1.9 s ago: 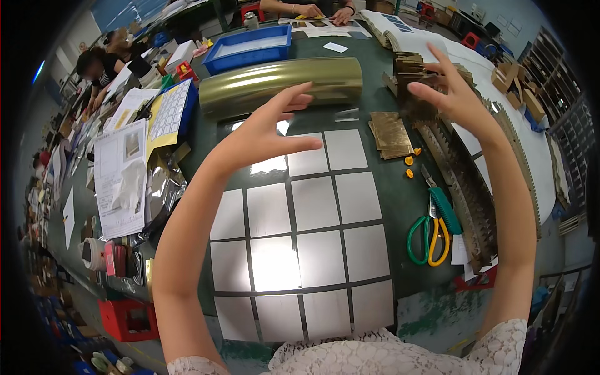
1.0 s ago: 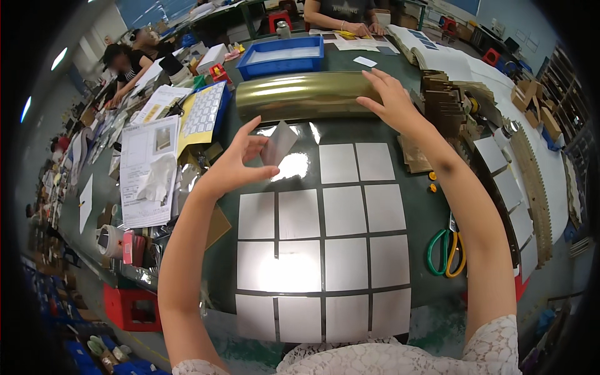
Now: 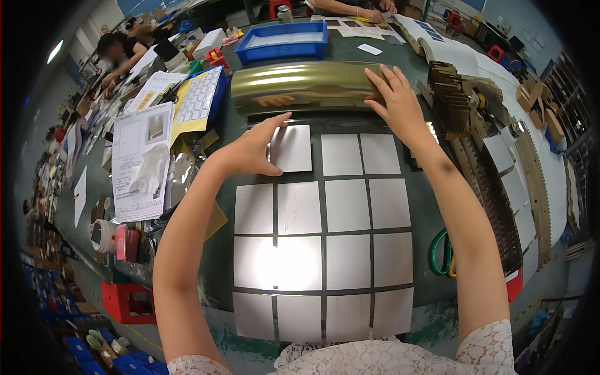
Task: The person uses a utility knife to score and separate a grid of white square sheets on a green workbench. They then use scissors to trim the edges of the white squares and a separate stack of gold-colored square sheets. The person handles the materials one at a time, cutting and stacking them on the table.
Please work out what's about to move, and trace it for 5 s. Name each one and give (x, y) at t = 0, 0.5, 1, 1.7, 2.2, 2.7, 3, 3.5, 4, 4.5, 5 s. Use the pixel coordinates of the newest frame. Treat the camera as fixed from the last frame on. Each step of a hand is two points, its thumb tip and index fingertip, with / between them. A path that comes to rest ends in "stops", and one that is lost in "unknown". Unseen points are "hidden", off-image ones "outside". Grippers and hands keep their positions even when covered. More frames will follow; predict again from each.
gold film roll: (307, 87) (307, 90) (305, 92) hidden hidden hidden hidden hidden (312, 89) (323, 88) (323, 88)
white square plate: (292, 148) (250, 143) (297, 153) (299, 154) stops
left hand: (280, 172)/(288, 112) (242, 175)/(238, 114) (283, 175)/(297, 121) (286, 175)/(296, 122) stops

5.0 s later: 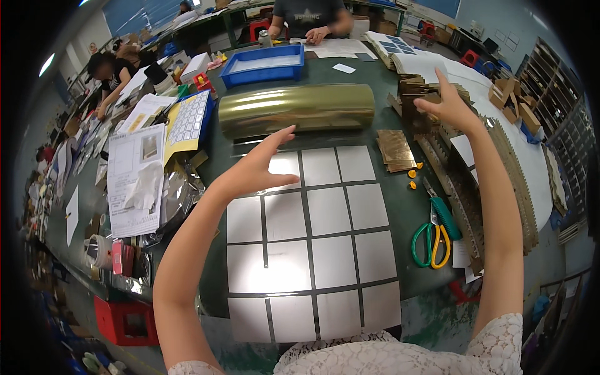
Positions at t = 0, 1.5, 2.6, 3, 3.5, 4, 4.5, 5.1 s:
film strip of white squares: hidden hidden hidden hidden hidden hidden (317, 321) (313, 309)
white square sheet: (292, 319) (292, 319) (292, 319) (292, 319) (292, 319) (292, 319) (292, 319) (280, 310)
left hand: (296, 180)/(293, 127) (230, 200)/(239, 150) (230, 200)/(239, 151) (230, 200)/(240, 152) (227, 185)/(246, 166) (226, 193)/(246, 173) outside/(336, 362) (294, 351)/(296, 331)
right hand: (417, 104)/(435, 68) (338, 125)/(336, 93) unknown

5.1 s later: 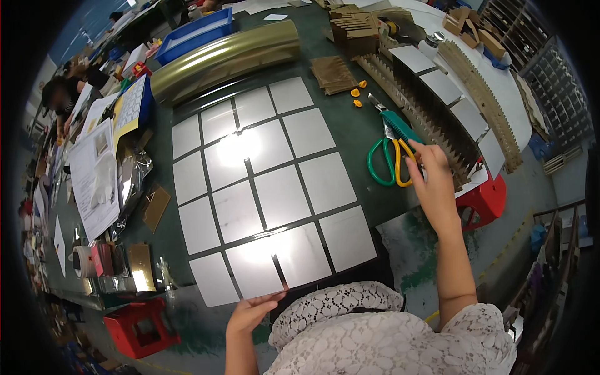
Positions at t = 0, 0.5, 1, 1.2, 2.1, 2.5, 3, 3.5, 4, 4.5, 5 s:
green utility knife: (398, 126) (392, 114) (380, 97) (367, 96) (243, 242) (207, 253) (203, 256) (197, 258) (203, 257) (231, 251) (253, 245)
film strip of white squares: (286, 259) (281, 260) (281, 262) (280, 260) (271, 267) (267, 275) (262, 278) (264, 280) (259, 283) (260, 278) (261, 273)
white square sheet: (255, 267) (266, 267) (267, 267) (267, 266) (262, 268) (262, 274) (256, 279) (256, 281) (250, 283) (248, 279) (246, 277)
left hand: (275, 309)/(273, 286) (207, 310)/(211, 292) (201, 261)/(198, 252) (200, 259)/(198, 250) (201, 261)/(198, 249) (205, 264)/(202, 251) (204, 266)/(202, 250) (205, 268)/(202, 252) (201, 269)/(200, 252) (199, 268)/(197, 252) (192, 283)/(177, 270)
right hand: (411, 163)/(415, 144) (402, 126)/(402, 109) (389, 106)/(377, 80) (377, 110)/(362, 86) (261, 247)/(238, 233) (230, 251)/(204, 246) (226, 256)/(207, 247) (221, 256)/(207, 248) (228, 254)/(212, 247) (259, 247)/(247, 238) (291, 239)/(279, 232)

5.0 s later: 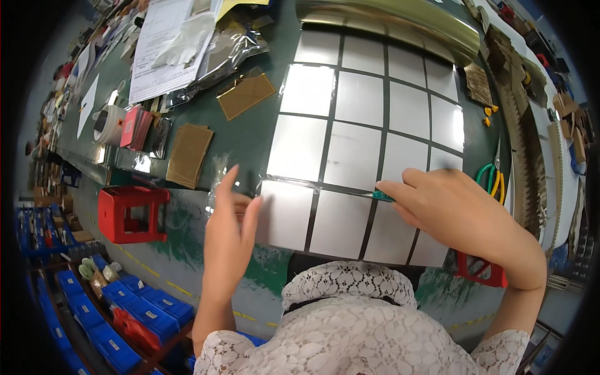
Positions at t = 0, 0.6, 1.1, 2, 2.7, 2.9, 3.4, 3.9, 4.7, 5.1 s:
green utility knife: (382, 196) (386, 195) (385, 199) (458, 212) (483, 265) (450, 274) (445, 307) (453, 308) (515, 268) (451, 91)
film strip of white squares: (361, 228) (366, 229) (374, 236) (379, 236) (380, 241) (375, 239) (360, 260) (356, 267) (368, 283) (389, 204)
white square sheet: (285, 216) (282, 214) (279, 217) (278, 216) (285, 216) (283, 212) (274, 210) (284, 216) (281, 263) (335, 261)
white square sheet: (340, 224) (343, 226) (346, 232) (349, 233) (351, 235) (347, 232) (333, 247) (331, 256) (333, 288) (372, 230)
left hand: (254, 200)/(241, 177) (372, 247)/(382, 245) (379, 246)/(389, 252) (372, 248)/(381, 261) (368, 251)/(381, 262) (363, 248)/(374, 254) (261, 216)/(266, 214) (268, 224)/(271, 222) (273, 276)/(271, 251) (331, 276)/(332, 263)
right hand: (418, 209)/(408, 195) (408, 204)/(401, 189) (425, 216)/(415, 200) (477, 220)/(476, 210) (461, 267)/(462, 268) (431, 267)/(437, 271) (415, 298)/(430, 301) (425, 301)/(437, 305) (485, 256)/(499, 253) (434, 118)/(440, 104)

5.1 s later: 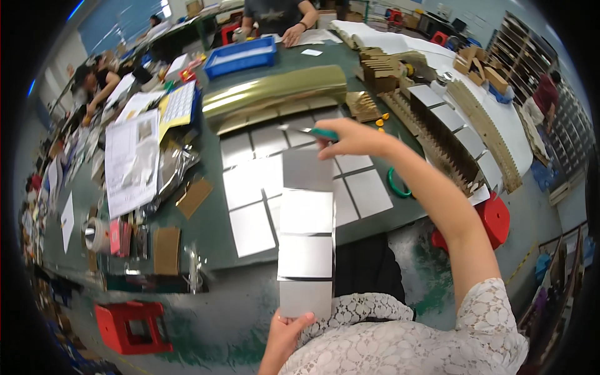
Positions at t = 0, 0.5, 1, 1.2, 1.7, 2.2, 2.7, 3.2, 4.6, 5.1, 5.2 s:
green utility knife: (319, 133) (417, 146) (417, 158) stops
green and yellow scissors: (399, 182) (399, 182) (402, 169) (425, 181) (390, 288) (374, 291) (367, 293) (345, 294) (324, 297) (329, 301) (333, 302)
film strip of white squares: (307, 232) (303, 239) (303, 239) (307, 240) (307, 240) (304, 239) (303, 240) (301, 241) (297, 225) stops
white square sheet: (306, 299) (307, 306) (309, 304) (311, 307) (306, 307) (300, 306) (298, 307) (295, 309) (268, 326) (228, 220) (228, 220)
white square sheet: (306, 256) (304, 265) (304, 262) (310, 263) (308, 264) (305, 264) (304, 266) (301, 266) (299, 269) (295, 274) (296, 272)
left hand: (309, 312)/(307, 303) (298, 297)/(302, 292) (298, 288)/(300, 282) (300, 290)/(302, 286) (298, 294)/(299, 287) (292, 294)/(293, 284) (289, 295)/(291, 289) (287, 295)/(290, 292) (262, 314)/(264, 308) (196, 236)/(185, 226) (209, 262)/(217, 264)
right hand: (323, 158)/(324, 145) (421, 158)/(422, 142) (404, 176)/(408, 159) (426, 191)/(424, 166) (390, 309)/(378, 285) (376, 314)/(359, 288) (371, 316)/(358, 293) (345, 316)/(336, 298) (317, 316)/(308, 302) (327, 321)/(307, 299) (333, 321)/(310, 300)

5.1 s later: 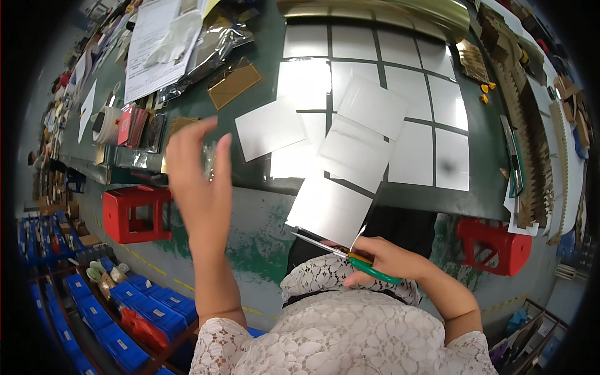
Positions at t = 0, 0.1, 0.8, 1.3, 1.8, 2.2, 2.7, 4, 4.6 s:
green and yellow scissors: (354, 260) (359, 263) (418, 269) (407, 257) (406, 256) (383, 244) (379, 239) (428, 268) (419, 258)
film strip of white squares: (354, 155) (358, 155) (361, 187) (358, 190) (360, 189) (364, 188) (375, 165) (372, 196) (370, 201)
white square sheet: (329, 211) (330, 210) (333, 241) (329, 244) (330, 244) (334, 247) (291, 173) (289, 133) (289, 133)
left hand: (220, 136)/(207, 120) (228, 175)/(240, 178) (317, 239)/(323, 232) (313, 241)/(320, 235) (314, 240)/(321, 235) (317, 243)/(325, 240) (271, 170)/(271, 154) (342, 235)/(347, 235) (338, 242)/(345, 242)
right hand: (344, 286)/(332, 249) (351, 290)/(336, 252) (410, 298)/(400, 259) (399, 290)/(390, 247) (400, 287)/(391, 247) (375, 275)/(369, 242) (368, 267)/(357, 234) (415, 295)/(408, 259) (406, 286)/(399, 251)

